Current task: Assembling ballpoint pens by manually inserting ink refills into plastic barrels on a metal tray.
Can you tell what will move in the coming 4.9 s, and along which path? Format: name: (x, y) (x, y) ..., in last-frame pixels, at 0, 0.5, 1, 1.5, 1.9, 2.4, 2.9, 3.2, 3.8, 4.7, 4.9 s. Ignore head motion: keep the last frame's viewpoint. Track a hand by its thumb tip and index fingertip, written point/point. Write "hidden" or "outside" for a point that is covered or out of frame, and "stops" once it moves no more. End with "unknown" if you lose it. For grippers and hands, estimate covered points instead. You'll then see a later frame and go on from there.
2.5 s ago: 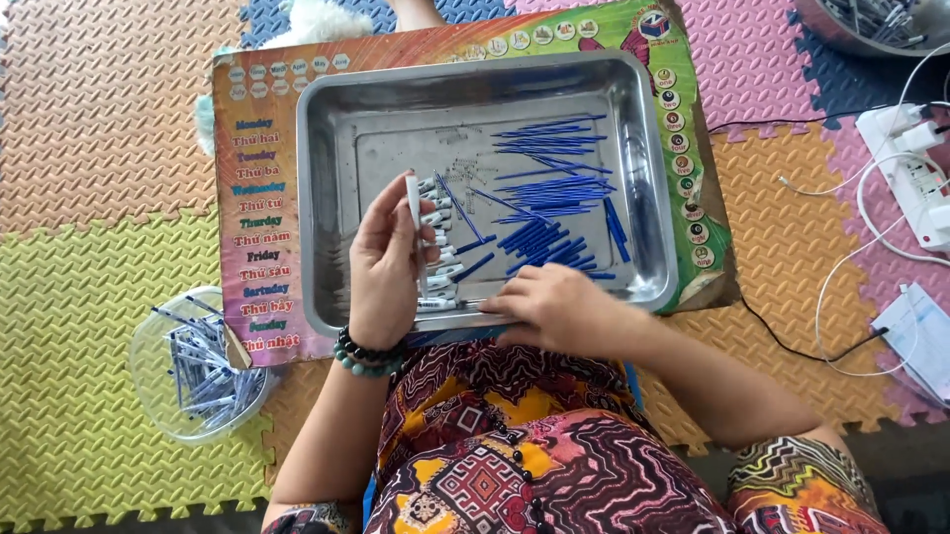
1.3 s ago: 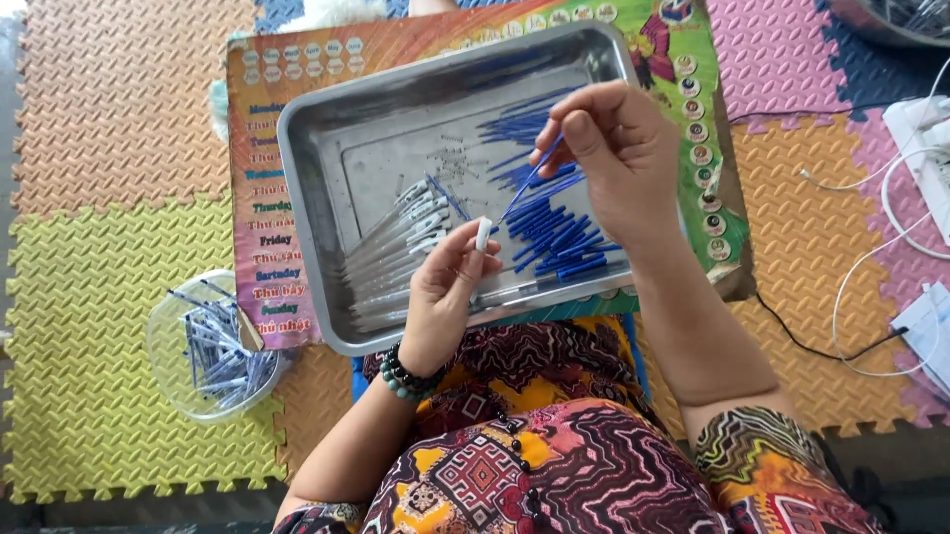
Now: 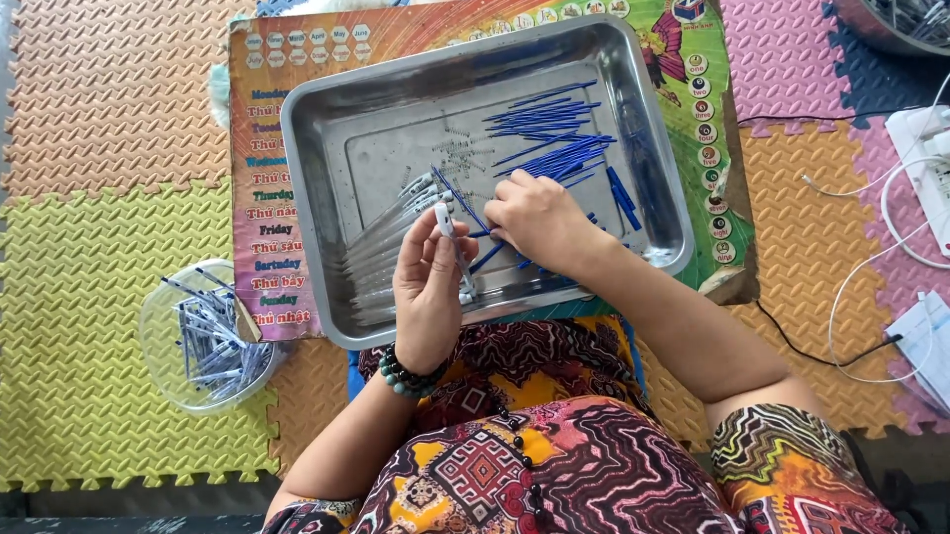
white and clear pen barrel: (453, 245) (484, 247) (491, 252) (492, 254) (485, 254) (482, 253) (494, 240) (493, 242) (494, 245) hidden hidden
short blue pen plunger: hidden (516, 181) (507, 188) (509, 202) (500, 212) hidden hidden hidden hidden hidden hidden
left hand: (444, 244)/(440, 209) (484, 251)/(486, 217) (493, 254)/(495, 221) (492, 255)/(495, 223) (482, 252)/(490, 222) (478, 250)/(485, 218) (492, 256)/(496, 227) (492, 258)/(495, 228) (491, 258)/(496, 229) (168, 343)/(138, 331) (136, 283)/(106, 263)
right hand: (496, 229)/(501, 223) (519, 206)/(510, 180) (500, 207)/(499, 156) (513, 197)/(505, 174) (503, 195)/(500, 180) (495, 209)/(483, 204) (520, 177)/(506, 181) (517, 180)/(510, 189) (520, 182)/(504, 180) (509, 184)/(516, 186) (493, 185)/(505, 194)

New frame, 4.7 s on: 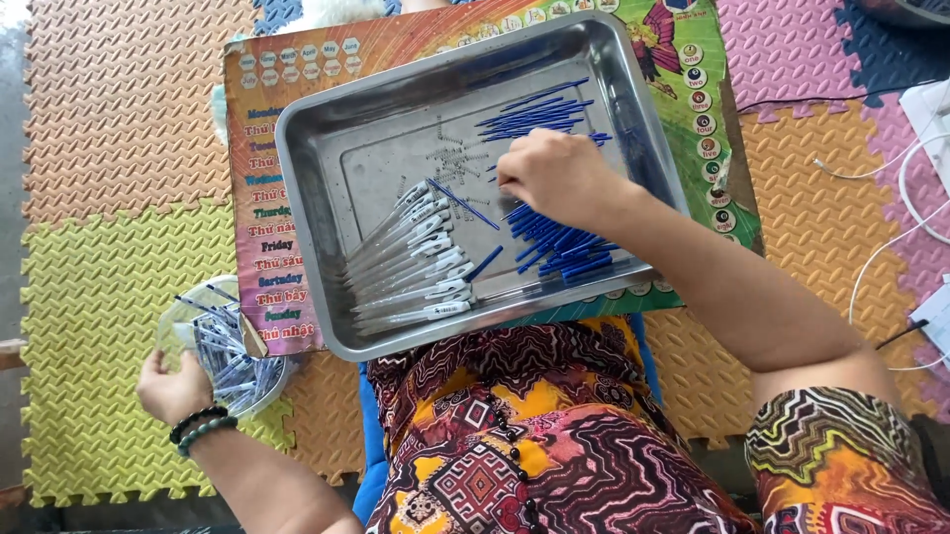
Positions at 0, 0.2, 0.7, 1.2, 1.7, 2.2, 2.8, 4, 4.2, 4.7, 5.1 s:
white and clear pen barrel: hidden hidden hidden (438, 235) (458, 246) (463, 252) (431, 245) (462, 254) (460, 253) (450, 247) (443, 243)
thin blue ink refill: (465, 205) (465, 205) (465, 205) (465, 205) (465, 205) (465, 205) (460, 204) (504, 172) (486, 192) hidden hidden
left hand: (181, 359)/(152, 348) (144, 303)/(113, 286) (380, 247)/(386, 224) (429, 249)/(435, 233) (448, 258)/(456, 240) (462, 264)/(465, 241) (437, 264)/(425, 238) (459, 277)/(460, 244) (457, 277)/(458, 244) (445, 269)/(446, 239) (441, 265)/(439, 234)
right hand: (504, 187)/(511, 189) (489, 188)/(501, 196) (511, 186)/(510, 180) (506, 173)/(504, 174) (494, 195)/(491, 195) (482, 221)/(465, 205) (474, 214)/(487, 203) (530, 143)/(517, 125) (507, 159)/(490, 151) (482, 190)/(454, 185) (504, 245)/(502, 236)

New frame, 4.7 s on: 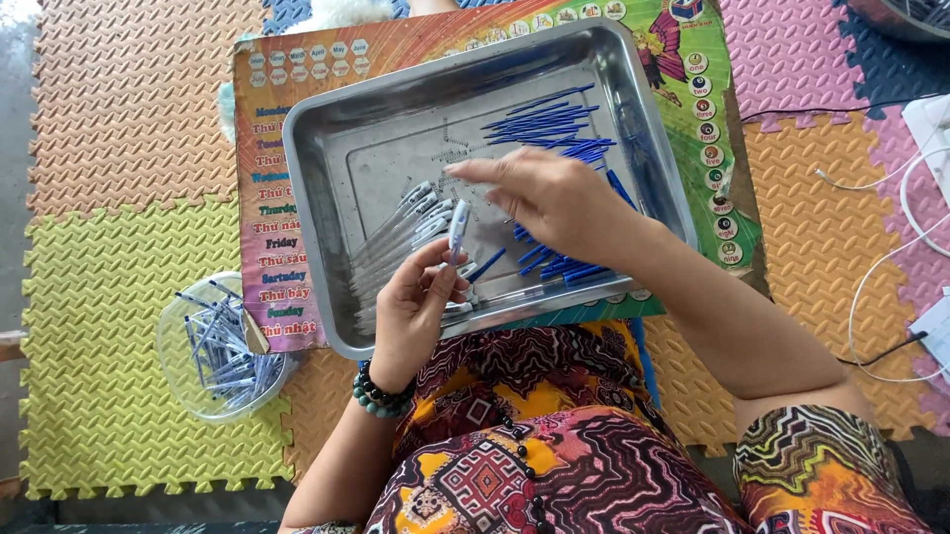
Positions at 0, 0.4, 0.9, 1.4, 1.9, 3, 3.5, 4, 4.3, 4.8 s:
short blue pen plunger: (487, 264) (487, 264) (503, 194) (506, 202) (487, 199) hidden hidden hidden hidden hidden
right hand: (488, 193)/(460, 187) (508, 248)/(506, 240) (521, 189)/(512, 183) (514, 186)/(504, 179) (489, 180)/(485, 161) (477, 196)/(465, 190) (475, 200)/(467, 201) (474, 204)/(473, 212) (474, 204)/(476, 213) (479, 201)/(466, 203)

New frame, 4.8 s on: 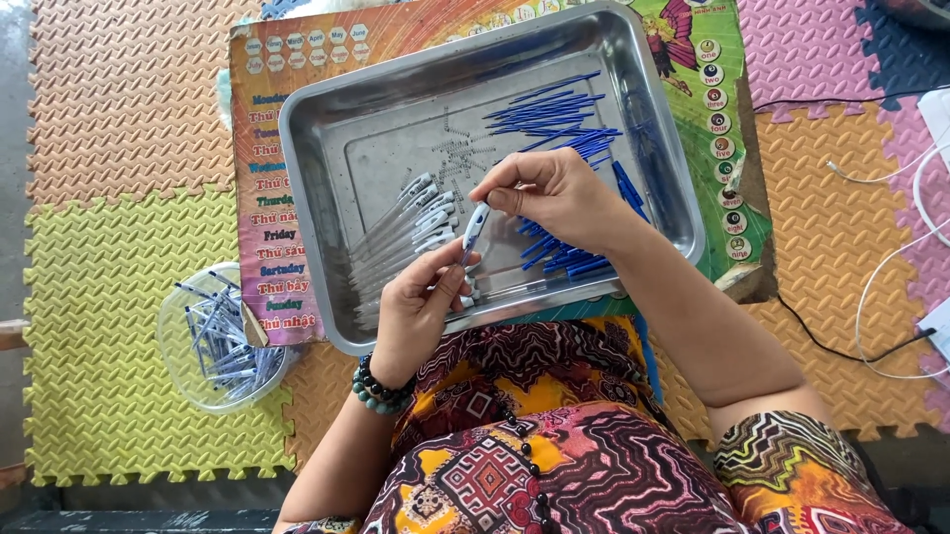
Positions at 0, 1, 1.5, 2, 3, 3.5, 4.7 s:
white and clear pen barrel: (466, 251) (329, 224) hidden hidden hidden hidden hidden
white and clear pen barrel: hidden hidden hidden hidden (456, 214) (458, 214) (444, 232)
left hand: (459, 270)/(466, 240) (343, 275)/(342, 241) (165, 329)/(137, 314) (384, 229)/(392, 204) (459, 238)/(458, 209) (461, 238)/(461, 209) (445, 258)/(442, 229)
right hand: (482, 192)/(469, 194) (482, 184)/(469, 163) (479, 186)/(491, 182) (496, 166)/(492, 162) (480, 160)/(483, 143) (475, 170)/(476, 157) (516, 123)/(514, 116)

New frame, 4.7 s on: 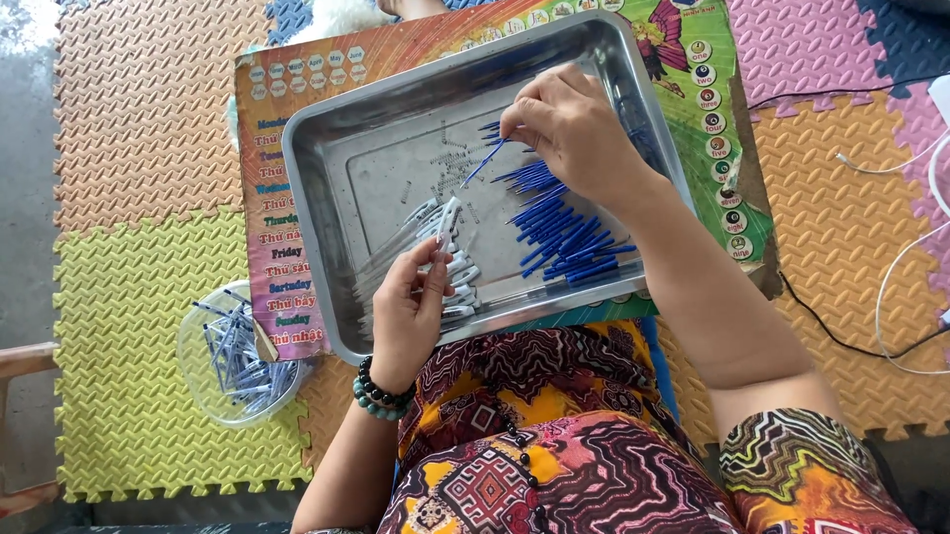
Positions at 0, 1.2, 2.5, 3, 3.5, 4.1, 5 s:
white and clear pen barrel: (441, 243) (452, 259) (447, 253) stops
right hand: (507, 134)/(504, 127) (614, 180)/(622, 177) (456, 187)/(458, 154) (457, 190)/(472, 171) (460, 196)/(468, 184) (461, 196)/(461, 199) (466, 189)/(478, 211)

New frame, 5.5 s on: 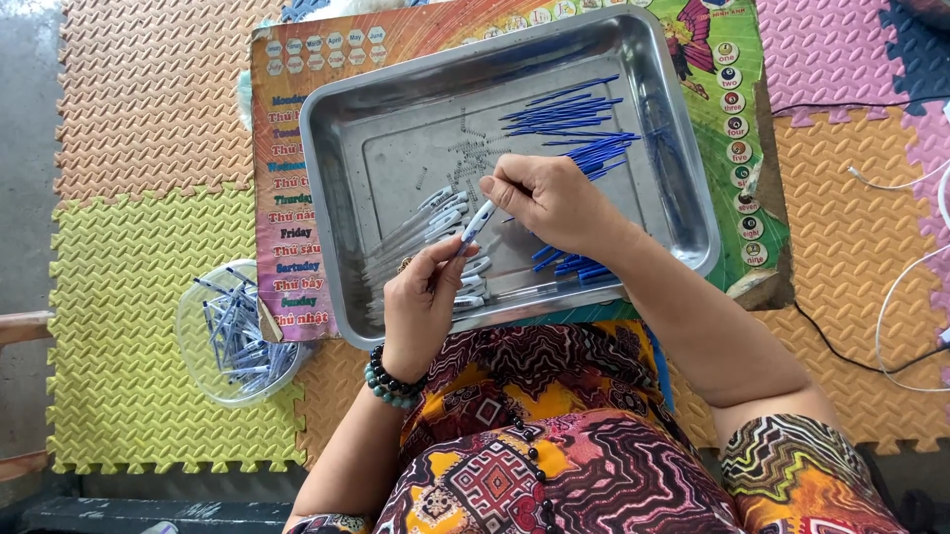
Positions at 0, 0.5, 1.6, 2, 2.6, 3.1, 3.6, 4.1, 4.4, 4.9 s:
white and clear pen barrel: hidden hidden hidden hidden (460, 228) (467, 235) (459, 240) (449, 254) (447, 238) (473, 246)
left hand: (459, 258)/(465, 238) (460, 258)/(466, 240) (350, 241)/(345, 214) (407, 246)/(405, 215) (455, 245)/(454, 224) (461, 248)/(459, 226) (458, 255)/(463, 234) (443, 263)/(441, 244) (453, 257)/(457, 233) (474, 269)/(473, 238)
right hand: (491, 176)/(503, 207) (489, 172)/(506, 211) (504, 201)/(506, 205) (516, 196)/(514, 201) (489, 175)/(490, 158) (483, 191)/(481, 182) (559, 169)/(560, 166) (579, 193)/(588, 194) (590, 194)/(600, 191) (570, 135)/(570, 127)

